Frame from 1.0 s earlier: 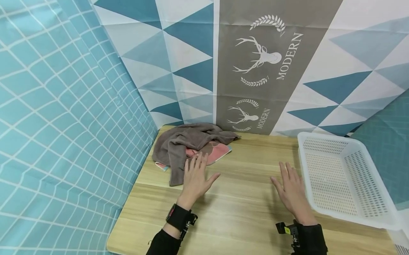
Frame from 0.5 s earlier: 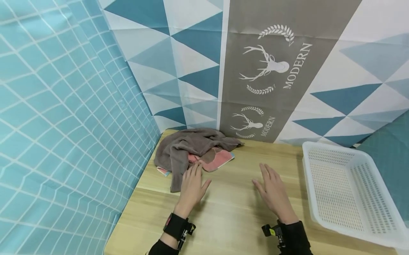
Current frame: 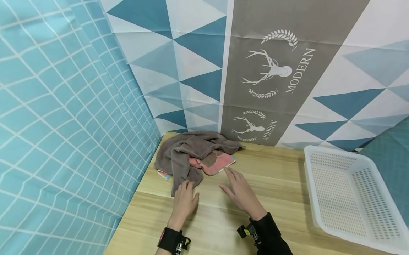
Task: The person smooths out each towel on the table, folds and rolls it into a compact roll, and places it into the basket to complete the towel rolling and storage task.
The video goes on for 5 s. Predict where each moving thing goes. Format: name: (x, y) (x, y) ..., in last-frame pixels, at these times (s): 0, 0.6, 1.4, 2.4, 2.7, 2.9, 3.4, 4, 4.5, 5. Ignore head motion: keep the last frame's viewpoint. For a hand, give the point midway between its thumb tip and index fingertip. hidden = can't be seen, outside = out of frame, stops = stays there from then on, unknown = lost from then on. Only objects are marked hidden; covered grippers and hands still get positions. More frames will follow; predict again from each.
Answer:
gray-brown towel: (189, 149) (188, 149) (188, 151) (195, 156) (199, 155) (202, 156) (233, 157) (234, 167) (223, 183) (216, 191)
left hand: (192, 190) (182, 190) (192, 187) (172, 178) (162, 166) (156, 160) (180, 153) (233, 167) (217, 172) (204, 179)
right hand: (219, 178) (195, 182) (190, 187) (199, 168) (210, 164) (225, 161) (279, 156) (244, 168) (226, 182) (218, 198)

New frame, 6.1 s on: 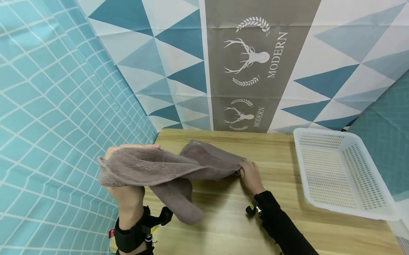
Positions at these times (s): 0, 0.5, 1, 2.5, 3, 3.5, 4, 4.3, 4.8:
gray-brown towel: (178, 170) (172, 187) (206, 210) (216, 209) (215, 197) (213, 195) (214, 189) stops
pink bear-pattern towel: (182, 167) (182, 167) (182, 167) (203, 151) (199, 138) stops
right hand: (237, 166) (280, 147) (289, 174) (246, 181) (245, 171) (266, 179) (263, 174) (269, 184) (284, 216)

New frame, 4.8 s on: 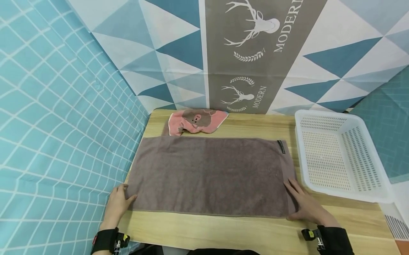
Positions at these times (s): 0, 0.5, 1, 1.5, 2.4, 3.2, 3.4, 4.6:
gray-brown towel: (211, 176) (210, 176) (212, 175) (211, 172) (207, 168) (209, 162) (208, 163) (213, 162)
left hand: (126, 193) (124, 191) (129, 194) (113, 188) (104, 164) (124, 138) (137, 139) (134, 168)
right hand: (283, 202) (286, 196) (291, 193) (291, 198) (291, 181) (285, 163) (282, 159) (269, 166)

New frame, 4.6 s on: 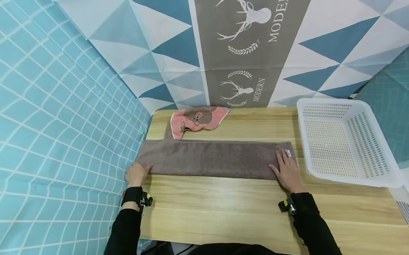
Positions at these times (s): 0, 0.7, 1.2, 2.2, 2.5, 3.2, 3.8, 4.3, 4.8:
gray-brown towel: (216, 159) (220, 159) (220, 158) (225, 159) (226, 159) (232, 159) stops
left hand: (139, 169) (144, 167) (145, 162) (156, 159) (158, 164) (166, 163) (172, 163) (177, 163) (178, 166)
right hand: (272, 160) (272, 160) (271, 160) (249, 160) (234, 158) (182, 162) (172, 150) (181, 147) (183, 148)

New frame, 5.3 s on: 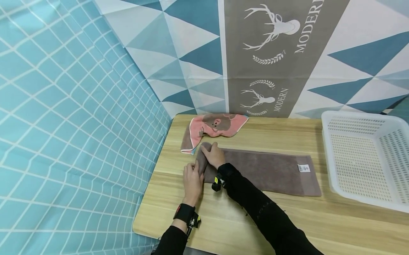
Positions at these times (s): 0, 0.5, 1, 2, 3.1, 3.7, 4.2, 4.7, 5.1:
gray-brown towel: (252, 169) (253, 169) (253, 169) (257, 169) (260, 169) (262, 170) (262, 170) (261, 171) (258, 171)
left hand: (196, 168) (203, 166) (200, 168) (208, 169) (213, 173) (218, 168) (220, 174) stops
right hand: (203, 147) (206, 147) (209, 148) (211, 149) (221, 146) stops

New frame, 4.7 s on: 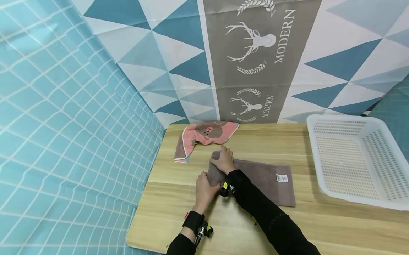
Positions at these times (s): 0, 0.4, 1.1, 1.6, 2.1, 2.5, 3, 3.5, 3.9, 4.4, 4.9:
gray-brown towel: (252, 175) (250, 175) (229, 192) (230, 193) (229, 191) stops
left hand: (211, 181) (210, 179) (203, 171) (207, 172) (209, 179) (210, 177) (211, 176) (211, 172) (213, 180) stops
right hand: (212, 152) (214, 152) (212, 159) (214, 168) (219, 172) (218, 171) (221, 173) (224, 176) (222, 179) (218, 180) (222, 181)

